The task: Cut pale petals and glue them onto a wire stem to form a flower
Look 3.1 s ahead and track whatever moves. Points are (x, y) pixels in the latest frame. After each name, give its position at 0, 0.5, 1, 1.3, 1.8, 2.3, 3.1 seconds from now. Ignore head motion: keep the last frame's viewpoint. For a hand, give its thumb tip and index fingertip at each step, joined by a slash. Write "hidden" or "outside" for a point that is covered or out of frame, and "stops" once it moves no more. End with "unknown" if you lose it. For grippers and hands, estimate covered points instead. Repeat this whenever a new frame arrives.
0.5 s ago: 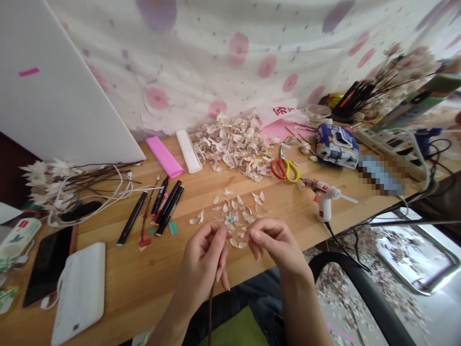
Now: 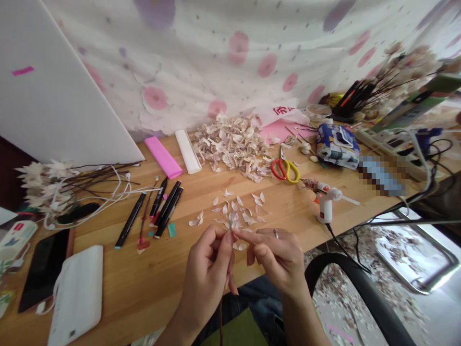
pale petal flower with teal center on wire stem: (231, 225) (235, 216) (241, 210) (240, 216) (232, 224) (240, 216) (246, 213)
left hand: (234, 230)/(237, 248) (234, 221)/(235, 239) (238, 220)/(235, 232) (231, 224)/(234, 231) (221, 226)/(223, 232) (238, 225)/(239, 229) (245, 220)/(246, 231)
right hand: (254, 245)/(231, 228) (270, 234)/(247, 220) (272, 227)/(248, 207) (261, 230)/(247, 209) (251, 238)/(232, 220) (248, 224)/(243, 225) (257, 215)/(249, 225)

